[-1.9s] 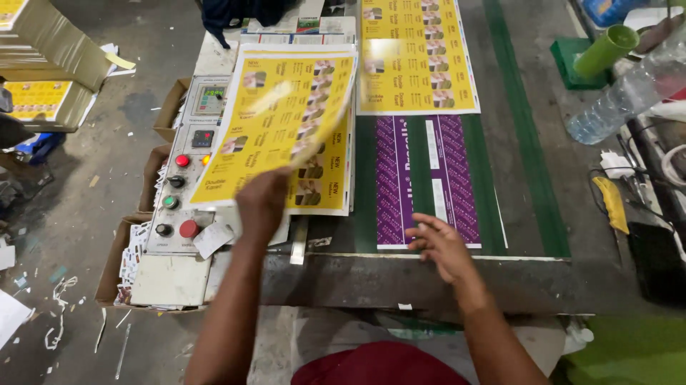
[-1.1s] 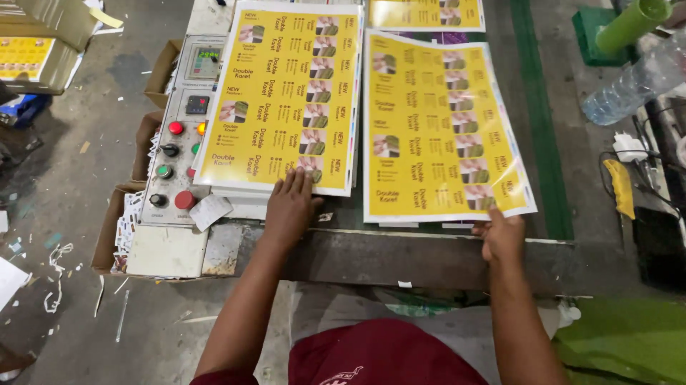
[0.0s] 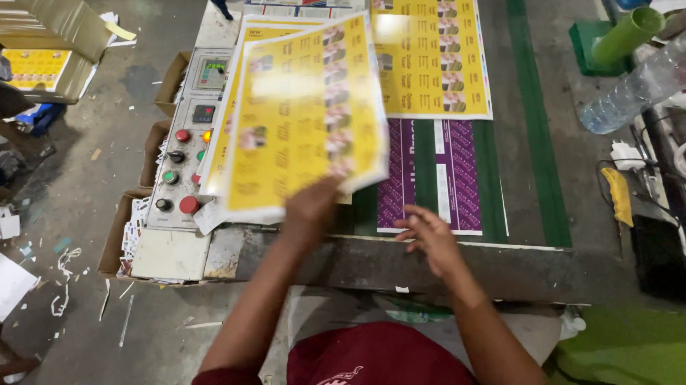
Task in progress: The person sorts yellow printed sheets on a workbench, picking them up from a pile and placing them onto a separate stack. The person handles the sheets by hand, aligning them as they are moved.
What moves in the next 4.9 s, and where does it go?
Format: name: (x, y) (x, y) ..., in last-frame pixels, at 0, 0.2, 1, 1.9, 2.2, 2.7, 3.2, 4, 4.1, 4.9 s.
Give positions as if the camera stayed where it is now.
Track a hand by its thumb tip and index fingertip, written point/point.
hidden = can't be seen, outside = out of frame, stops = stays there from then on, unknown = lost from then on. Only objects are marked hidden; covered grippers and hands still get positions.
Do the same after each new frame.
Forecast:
yellow printed sheet: (305, 118) (351, 145) (433, 134) (404, 55) (404, 55) (404, 55) (404, 55) (404, 55) (404, 55) hidden
yellow printed sheet: (223, 144) (223, 144) (293, 117) (321, 164) (387, 177) (436, 170) (424, 134) (402, 85) stops
yellow printed sheet: hidden hidden hidden (228, 130) (228, 130) (282, 128) (285, 133) (276, 191) (275, 174) (265, 160)
yellow printed sheet: hidden hidden hidden hidden hidden hidden hidden (362, 245) (340, 218) (435, 190)
left hand: (341, 191)/(340, 184) (401, 251)/(404, 233) (310, 205)/(311, 200) (397, 257)/(399, 233) (344, 218)/(346, 209) (301, 211)/(302, 204) (293, 219)/(298, 211) (341, 234)/(345, 230) (287, 213)/(287, 208) (320, 214)/(323, 208)
right hand: (413, 217)/(407, 206) (408, 234)/(397, 229) (479, 215)/(478, 213) (413, 240)/(398, 233) (479, 247)/(478, 240) (496, 258)/(494, 255) (473, 200)/(469, 201) (388, 243)/(382, 232) (402, 240)/(401, 228) (497, 264)/(500, 259)

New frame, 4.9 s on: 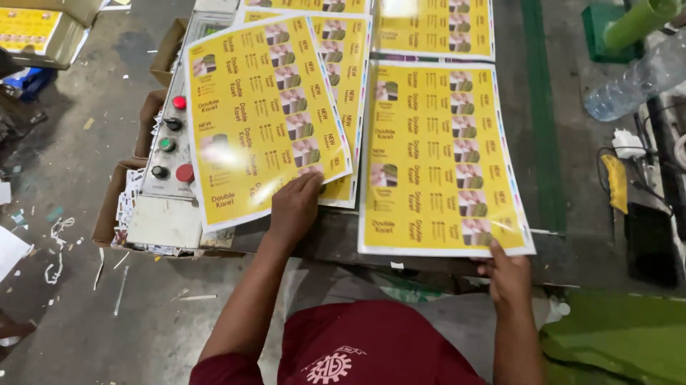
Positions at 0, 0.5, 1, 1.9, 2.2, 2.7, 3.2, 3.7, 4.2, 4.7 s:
yellow printed sheet: (266, 118) (261, 118) (288, 130) (433, 164) (421, 139) (367, 85) stops
yellow printed sheet: (439, 158) (433, 104) (416, 35) (416, 35) (416, 35) (416, 35) (416, 35) hidden hidden hidden
yellow printed sheet: (341, 75) (341, 75) (341, 75) (281, 98) (282, 103) (275, 124) (348, 163) (432, 183) (402, 169) (380, 44)
yellow printed sheet: hidden hidden hidden hidden hidden (174, 81) (174, 81) (174, 81) (255, 113) (251, 132)
left hand: (319, 184)/(322, 177) (307, 184)/(312, 177) (381, 225)/(383, 213) (279, 182)/(281, 172) (286, 176)/(286, 174) (313, 211)/(317, 202) (374, 224)/(370, 205) (303, 176)/(296, 157) (280, 176)/(280, 170) (304, 208)/(307, 202)
right hand: (493, 241)/(496, 237) (476, 174)/(476, 174) (407, 232)/(400, 221) (513, 273)/(512, 266) (487, 238)/(490, 232) (476, 223)/(477, 211) (447, 232)/(440, 241) (524, 274)/(519, 273) (474, 262)/(470, 261) (469, 227)/(474, 218)

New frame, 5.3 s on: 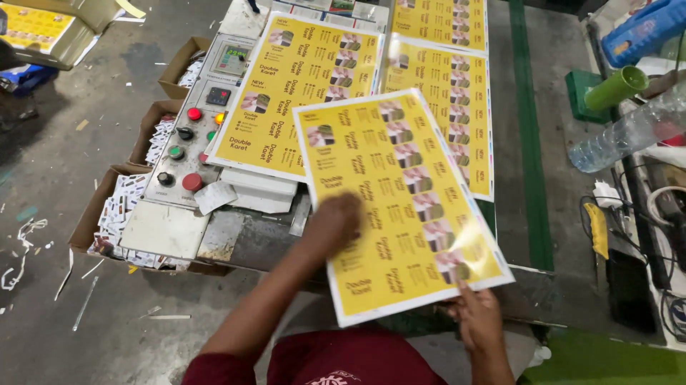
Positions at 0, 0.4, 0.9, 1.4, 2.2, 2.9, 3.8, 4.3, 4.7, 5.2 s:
yellow printed sheet: (394, 203) (455, 212) (452, 205) (436, 196) (436, 196) (436, 196) (436, 196) (436, 196) (436, 196) hidden
yellow printed sheet: (295, 86) (295, 86) (320, 132) (310, 173) (403, 259) (448, 262) (426, 175) (458, 105) stops
yellow printed sheet: hidden hidden hidden (286, 158) (286, 158) (286, 158) (290, 127) (372, 190) (435, 214) (463, 234)
yellow printed sheet: hidden hidden hidden hidden hidden hidden hidden (287, 111) (287, 111) (319, 123)
left hand: (351, 233)/(354, 216) (309, 197)/(307, 175) (298, 196)/(298, 191) (308, 233)/(311, 226) (386, 310)/(387, 285) (309, 193)/(292, 163) (279, 184)/(280, 187) (387, 281)/(386, 263) (325, 199)/(319, 179) (292, 181)/(290, 182)
right hand: (462, 284)/(460, 274) (504, 314)/(500, 313) (478, 314)/(475, 309) (474, 280)/(465, 272) (466, 320)/(465, 307) (501, 343)/(502, 333) (468, 236)/(464, 232) (403, 264)/(390, 258) (475, 298)/(473, 286) (496, 327)/(487, 322)

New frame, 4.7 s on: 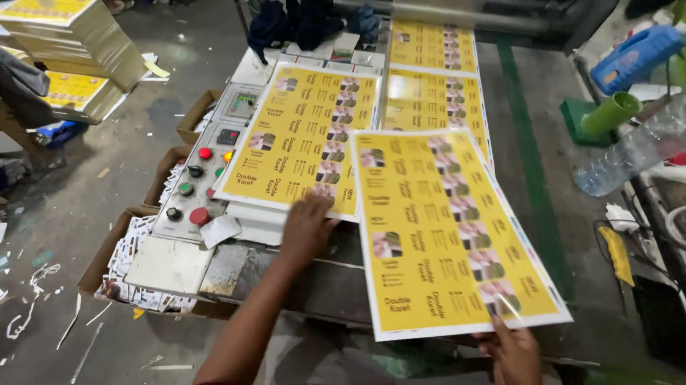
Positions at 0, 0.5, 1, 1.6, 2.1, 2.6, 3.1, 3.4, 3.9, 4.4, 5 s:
yellow printed sheet: (445, 230) (475, 250) (452, 204) (429, 81) (429, 81) (429, 81) (429, 81) (429, 81) (429, 81) (429, 81) hidden
yellow printed sheet: (302, 134) (322, 141) (326, 139) (359, 167) (424, 216) (430, 229) (435, 241) (436, 189) (447, 114) stops
yellow printed sheet: hidden hidden hidden (271, 119) (271, 119) (288, 126) (289, 148) (318, 146) (376, 158) (434, 222) (471, 232)
yellow printed sheet: hidden hidden hidden hidden hidden hidden (255, 129) (255, 129) (255, 129) (255, 129) (343, 132)
left hand: (336, 221)/(329, 201) (304, 204)/(301, 205) (309, 217)/(314, 204) (378, 266)/(383, 251) (343, 235)/(341, 210) (306, 210)/(304, 202) (299, 218)/(303, 221) (293, 215)/(301, 218) (351, 261)/(358, 242) (344, 234)/(337, 212) (304, 204)/(306, 193)
right hand: (497, 322)/(495, 309) (523, 354)/(513, 350) (475, 294)/(474, 291) (419, 316)/(422, 286) (489, 304)/(487, 294) unknown

